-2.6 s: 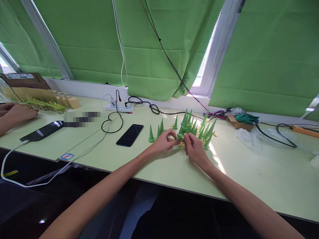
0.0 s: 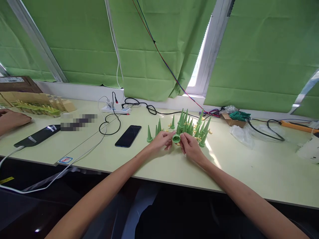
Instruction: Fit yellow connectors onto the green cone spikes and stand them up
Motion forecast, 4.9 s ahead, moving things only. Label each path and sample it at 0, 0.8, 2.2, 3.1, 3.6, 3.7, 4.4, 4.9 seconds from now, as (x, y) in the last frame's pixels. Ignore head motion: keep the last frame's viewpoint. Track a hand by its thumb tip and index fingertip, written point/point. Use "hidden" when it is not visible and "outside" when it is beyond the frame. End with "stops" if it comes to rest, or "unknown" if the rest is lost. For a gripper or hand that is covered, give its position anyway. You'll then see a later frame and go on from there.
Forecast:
left hand: (177, 132)/(173, 143) (181, 142)/(177, 142) (177, 133)/(176, 142) (180, 141)/(178, 137) (175, 129)/(176, 144) (176, 131)/(174, 143) (181, 143)/(181, 142) (179, 141)/(180, 138)

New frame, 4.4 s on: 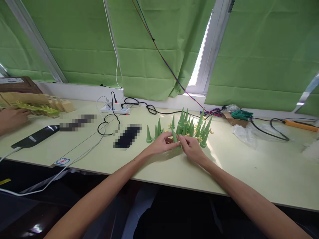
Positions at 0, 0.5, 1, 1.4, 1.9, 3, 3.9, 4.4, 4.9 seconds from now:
left hand: (181, 143)/(181, 142) (179, 142)/(180, 139) (177, 132)/(176, 143) (180, 139)/(177, 142) (180, 142)/(178, 137) (178, 137)/(172, 142) (181, 142)/(180, 140) (177, 132)/(177, 143) (177, 136)/(174, 142)

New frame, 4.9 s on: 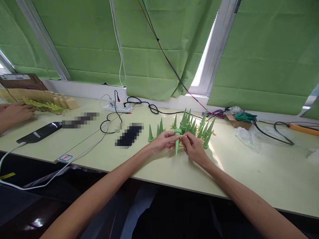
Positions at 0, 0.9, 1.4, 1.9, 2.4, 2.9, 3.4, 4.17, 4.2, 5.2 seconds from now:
left hand: (180, 136)/(176, 142) (183, 147)/(179, 140) (180, 136)/(176, 138) (177, 133)/(176, 139) (180, 140)/(174, 142) (183, 144)/(182, 146) (184, 145)/(183, 144) (178, 131)/(178, 140) (178, 131)/(178, 140) (181, 141)/(177, 144)
right hand: (183, 136)/(184, 144) (182, 135)/(188, 149) (185, 134)/(186, 145) (182, 138)/(184, 147) (181, 137)/(186, 148) (180, 138)/(187, 150) (183, 139)/(188, 151) (184, 135)/(185, 144) stops

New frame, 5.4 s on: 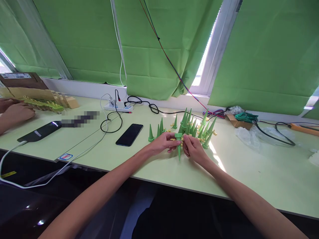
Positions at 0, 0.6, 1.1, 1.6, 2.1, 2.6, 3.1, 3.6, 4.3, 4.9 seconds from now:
left hand: (184, 143)/(180, 145) (183, 145)/(182, 143) (180, 134)/(175, 138) (180, 134)/(176, 142) (183, 139)/(183, 144) (185, 142)/(178, 145) (176, 127)/(174, 140) (178, 134)/(173, 141) (180, 140)/(173, 145) (183, 147)/(178, 143)
right hand: (183, 135)/(187, 146) (182, 135)/(189, 151) (185, 134)/(186, 146) (181, 137)/(185, 148) (182, 136)/(187, 151) (181, 136)/(188, 151) (182, 141)/(184, 149) (178, 142)/(181, 147) (181, 141)/(185, 150) (183, 136)/(185, 152)

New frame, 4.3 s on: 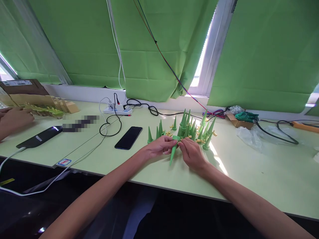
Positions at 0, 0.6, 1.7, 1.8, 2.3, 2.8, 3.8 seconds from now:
green cone spike: (174, 146) (178, 142) (174, 143) (174, 144) (175, 143) (178, 143) (177, 140)
left hand: (179, 142)/(173, 147) (182, 149)/(178, 145) (177, 135)/(174, 143) (177, 136)/(173, 145) (179, 139)/(175, 147) (182, 145)/(176, 148) (177, 132)/(178, 146)

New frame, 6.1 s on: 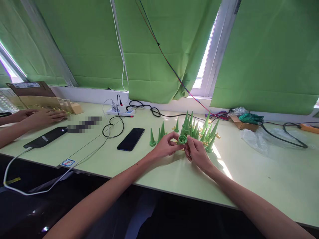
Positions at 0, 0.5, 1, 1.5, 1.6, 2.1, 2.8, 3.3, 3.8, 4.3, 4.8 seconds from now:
green cone spike: (182, 139) (178, 145) (178, 146) (178, 144) (179, 144) (180, 146) (182, 140) (178, 142) (176, 144) (178, 145) (180, 147)
left hand: (186, 148)/(179, 144) (181, 136)/(176, 147) (182, 139)/(178, 146) (183, 142)/(182, 147) (184, 142)/(183, 148) (186, 147)/(183, 150) (178, 132)/(174, 149) (180, 134)/(175, 149) (180, 137)/(173, 145) (180, 139)/(174, 147) (184, 144)/(177, 150)
right hand: (188, 136)/(189, 150) (182, 141)/(187, 152) (182, 143)/(187, 152) (184, 141)/(187, 155) (184, 141)/(188, 156) (182, 141)/(190, 155) (186, 137)/(189, 149) (182, 142)/(184, 149) (181, 143)/(187, 152) (182, 143)/(189, 153) (185, 140)/(187, 153)

